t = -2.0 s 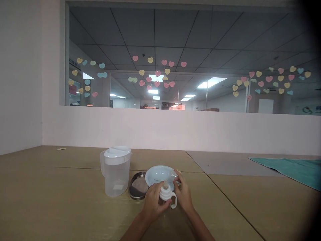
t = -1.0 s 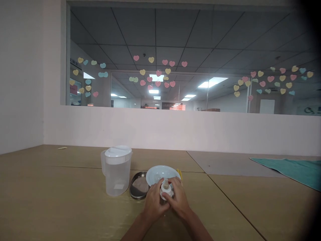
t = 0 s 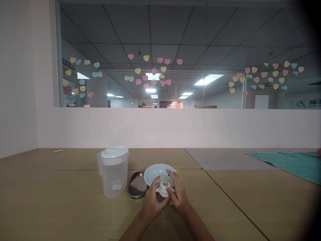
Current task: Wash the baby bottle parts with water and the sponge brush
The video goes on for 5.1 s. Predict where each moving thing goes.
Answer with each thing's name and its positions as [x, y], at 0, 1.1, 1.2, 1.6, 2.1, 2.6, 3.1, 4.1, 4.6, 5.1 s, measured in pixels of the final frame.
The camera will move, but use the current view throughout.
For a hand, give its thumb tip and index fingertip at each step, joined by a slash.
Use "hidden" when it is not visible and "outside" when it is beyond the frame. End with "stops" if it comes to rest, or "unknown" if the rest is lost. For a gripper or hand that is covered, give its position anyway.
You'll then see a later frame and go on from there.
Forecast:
white screw collar ring: [165, 187] [165, 186] [165, 187] [173, 177] [183, 174] [185, 173] [182, 174] [172, 178] [173, 176] [175, 175]
clear silicone nipple: [166, 183] [166, 182] [165, 181] [172, 176] [189, 174] [191, 174] [188, 175] [176, 176] [176, 174] [178, 177]
right hand: [169, 188]/[168, 173] [168, 186]/[168, 174] [163, 190]/[163, 178] [170, 180]/[173, 172] [178, 172]/[181, 173] [181, 173]/[185, 172] [178, 174]/[181, 173] [170, 179]/[171, 176] [170, 178]/[174, 171] [173, 177]/[176, 176]

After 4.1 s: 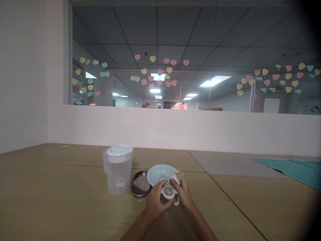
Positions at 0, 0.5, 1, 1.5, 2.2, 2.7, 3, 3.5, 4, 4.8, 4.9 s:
white screw collar ring: [176, 179] [176, 177] [179, 176] [182, 175] [175, 183] [175, 183] [174, 183] [169, 184] stops
clear plastic pitcher with white lid: [119, 170] [119, 170] [119, 170] [119, 170] [119, 168] [124, 167] [134, 166] [136, 168] [136, 170] stops
left hand: [171, 199]/[168, 182] [172, 199]/[168, 181] [172, 199]/[168, 181] [172, 199]/[167, 180] [128, 170]/[104, 172] [131, 171]/[112, 167] [138, 174]/[128, 164] [139, 175]/[133, 165] [137, 177]/[134, 166] stops
right hand: [173, 179]/[174, 177] [173, 179]/[178, 172] [176, 178]/[179, 177] [177, 182]/[173, 173] [174, 182]/[173, 178] [173, 183]/[173, 180] [173, 183]/[173, 180] [179, 180]/[177, 189] [171, 187]/[172, 196] stops

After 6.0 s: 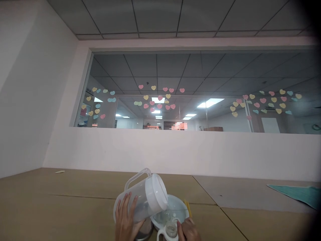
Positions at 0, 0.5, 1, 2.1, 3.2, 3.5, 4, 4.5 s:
bottle straw with round disc and white tip: hidden hidden hidden hidden [155, 202] [153, 210] [154, 201] [154, 200]
clear plastic pitcher with white lid: [142, 201] [145, 199] [127, 197] [119, 203] stops
yellow sponge brush with green handle: [188, 207] [188, 207] [188, 207] [193, 206] [175, 186] [162, 201] [164, 202] [167, 210]
left hand: [140, 212]/[137, 198] [144, 214]/[132, 198] [136, 206]/[113, 198] [150, 202]/[150, 194] [158, 204]/[158, 203] [158, 208]/[159, 207] [155, 204]/[154, 201] [156, 205]/[155, 202]
right hand: [179, 222]/[181, 237] [180, 224]/[182, 239] [180, 224]/[183, 240] [195, 220]/[194, 222] [188, 214]/[185, 204] [183, 221]/[178, 216] [184, 221]/[178, 215] [192, 225]/[183, 217]

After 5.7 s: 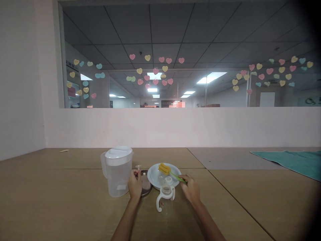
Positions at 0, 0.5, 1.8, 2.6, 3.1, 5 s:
clear bottle cap: [162, 178] [162, 178] [153, 175] [159, 176] [158, 173] hidden
bottle straw with round disc and white tip: [138, 169] hidden [136, 184] stops
yellow sponge brush with green handle: [165, 169] [169, 168] [163, 175] [162, 176] [163, 174] [165, 170]
left hand: [140, 170]/[139, 173] [144, 178]/[147, 178] [154, 177]/[155, 171] [155, 181]/[156, 172] [157, 180]/[155, 171] [158, 177]/[159, 174]
right hand: [184, 182]/[178, 176] [186, 182]/[181, 176] [185, 178]/[181, 181] [189, 179]/[185, 182] [190, 178]/[190, 182] [191, 170]/[187, 173]

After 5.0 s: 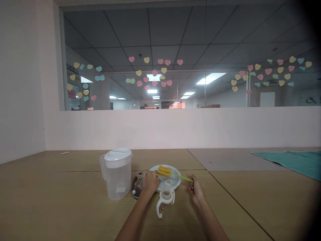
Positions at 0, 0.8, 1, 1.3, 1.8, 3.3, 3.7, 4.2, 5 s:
white screw collar ring: [169, 182] [169, 182] [169, 182] [169, 182] hidden [154, 182] [154, 178] [153, 178] [145, 184]
yellow sponge brush with green handle: [165, 172] [162, 165] [156, 168] [166, 161] [163, 181] [163, 181] [163, 178] [161, 174] [165, 172]
left hand: [158, 179]/[159, 176] [147, 173]/[146, 170] [147, 175]/[147, 172] [146, 180]/[148, 178] [143, 184]/[146, 182] [155, 183]/[156, 180] [155, 181]/[155, 180] [155, 180]/[153, 172] [143, 184]/[146, 180]
right hand: [191, 172]/[188, 175] [180, 174]/[180, 180] [178, 176]/[177, 181] [182, 173]/[182, 177] [180, 175]/[185, 184] [182, 176]/[186, 184] [183, 174]/[187, 182] [184, 173]/[188, 181] [188, 172]/[192, 181]

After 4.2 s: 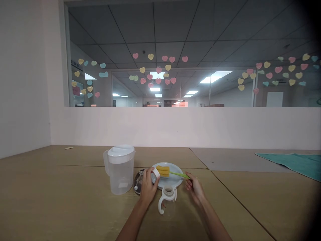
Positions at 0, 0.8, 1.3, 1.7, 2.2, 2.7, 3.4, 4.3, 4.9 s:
clear baby bottle with white handles: [168, 198] [168, 198] [168, 198] [168, 198] [168, 198] [172, 199] [180, 199] [152, 176] [151, 176]
white screw collar ring: [155, 175] [147, 181] [148, 182] [148, 183] [147, 185] [146, 187] [146, 187] hidden hidden
yellow sponge brush with green handle: [163, 171] [167, 169] [167, 172] [166, 174] [168, 171] [171, 169] [171, 168] [169, 171] [166, 174]
left hand: [156, 177]/[155, 169] [145, 180]/[148, 176] [147, 183]/[148, 180] [150, 182]/[149, 178] [145, 175]/[146, 171] [172, 191]/[174, 188] [181, 210]/[178, 183] [151, 180]/[157, 169] [147, 183]/[158, 169]
right hand: [186, 171]/[190, 179] [190, 171]/[194, 180] [189, 172]/[193, 181] [188, 173]/[193, 181] [189, 172]/[194, 181] [195, 170]/[197, 180] [195, 170]/[198, 181] [192, 169]/[193, 176] [190, 169]/[186, 173]

